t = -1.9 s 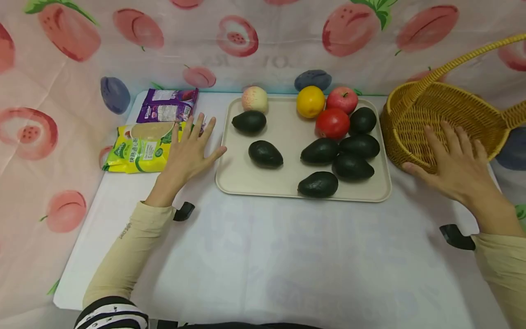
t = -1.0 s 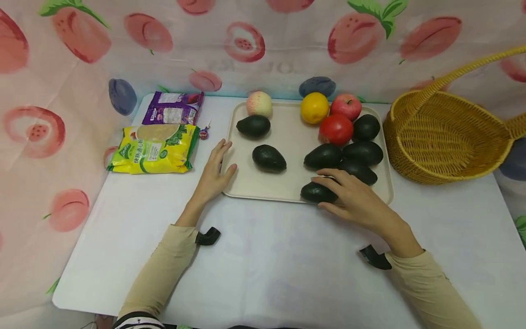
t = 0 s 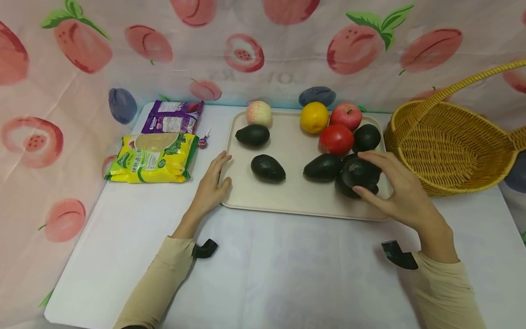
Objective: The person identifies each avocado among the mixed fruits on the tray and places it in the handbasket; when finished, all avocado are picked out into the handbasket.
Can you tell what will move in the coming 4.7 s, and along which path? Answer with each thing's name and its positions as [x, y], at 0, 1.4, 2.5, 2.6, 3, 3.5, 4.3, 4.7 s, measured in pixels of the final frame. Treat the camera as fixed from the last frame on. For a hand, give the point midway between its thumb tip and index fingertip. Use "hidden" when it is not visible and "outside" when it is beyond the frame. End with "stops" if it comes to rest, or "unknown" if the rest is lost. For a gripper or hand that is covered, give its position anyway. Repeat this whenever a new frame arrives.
dark green avocado: [361, 174] [427, 165] [444, 153] stops
dark green avocado: [353, 186] [353, 186] [353, 186] [353, 186] [354, 185] [356, 186] [409, 165] [432, 159]
right hand: [359, 174] [437, 163] [388, 168] [375, 173] [349, 186] [351, 188] [404, 166] [430, 155]

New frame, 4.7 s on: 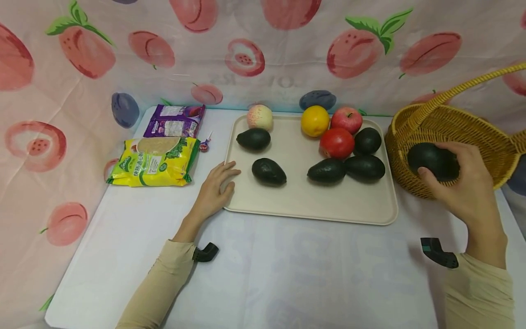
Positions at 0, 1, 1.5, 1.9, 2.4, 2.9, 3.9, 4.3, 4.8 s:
dark green avocado: [433, 162] [427, 167] [427, 168] stops
dark green avocado: [364, 167] [364, 167] [364, 167] [364, 167] [364, 167] [364, 167] [378, 160] [421, 151] [449, 153]
right hand: [431, 158] [422, 163] [422, 164] [426, 158] [397, 160] [367, 168] [378, 162] [420, 152] [451, 152]

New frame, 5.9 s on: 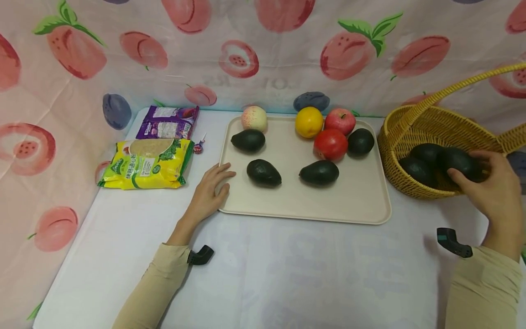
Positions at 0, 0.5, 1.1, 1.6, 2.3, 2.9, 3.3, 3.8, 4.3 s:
dark green avocado: [459, 165] [443, 172] stops
dark green avocado: [360, 142] [360, 142] [360, 142] [360, 142] [360, 142] [360, 142] [359, 142] [361, 141] [370, 139]
right hand: [464, 162] [445, 168] [444, 168] [447, 158] [378, 157] [352, 145] [352, 143] [354, 141] [362, 143]

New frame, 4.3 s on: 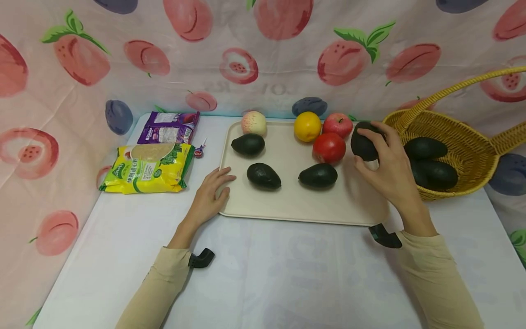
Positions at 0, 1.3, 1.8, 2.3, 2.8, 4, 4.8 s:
dark green avocado: [367, 141] [429, 148] [419, 144] [408, 144] [402, 145] stops
right hand: [359, 145] [428, 150] [418, 139] [403, 134] [395, 140] [405, 140] [350, 163]

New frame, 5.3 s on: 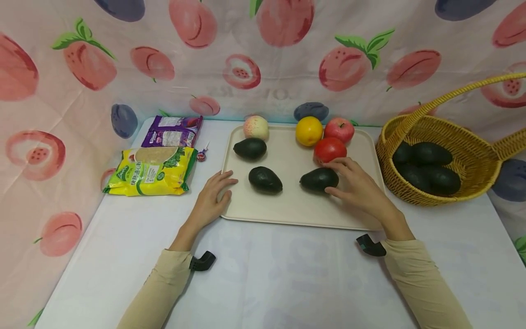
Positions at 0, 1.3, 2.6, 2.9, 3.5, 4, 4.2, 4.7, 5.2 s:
dark green avocado: [320, 180] [364, 162] [462, 151] [467, 155] [466, 158] [461, 162] [461, 163] [459, 167] [459, 167]
right hand: [327, 180] [374, 166] [473, 151] [478, 154] [475, 157] [468, 158] [467, 159] [469, 153] [443, 143]

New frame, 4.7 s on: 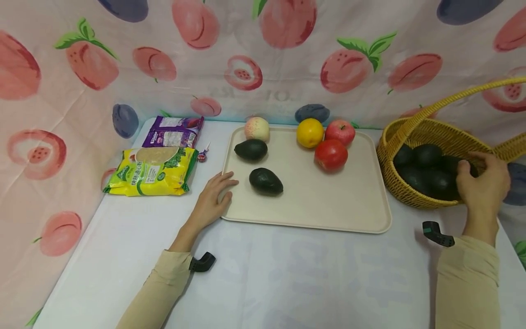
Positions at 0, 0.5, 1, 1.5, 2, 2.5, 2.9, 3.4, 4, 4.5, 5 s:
dark green avocado: [266, 181] [266, 181] [266, 181] [266, 181] [266, 181] [266, 180] [275, 179] [300, 173] [342, 167] [398, 161] [433, 155]
right hand: [470, 156] [444, 146] [400, 146] [319, 169] [275, 179] [264, 180] [273, 178] [300, 173] [343, 167] [399, 161] [438, 153]

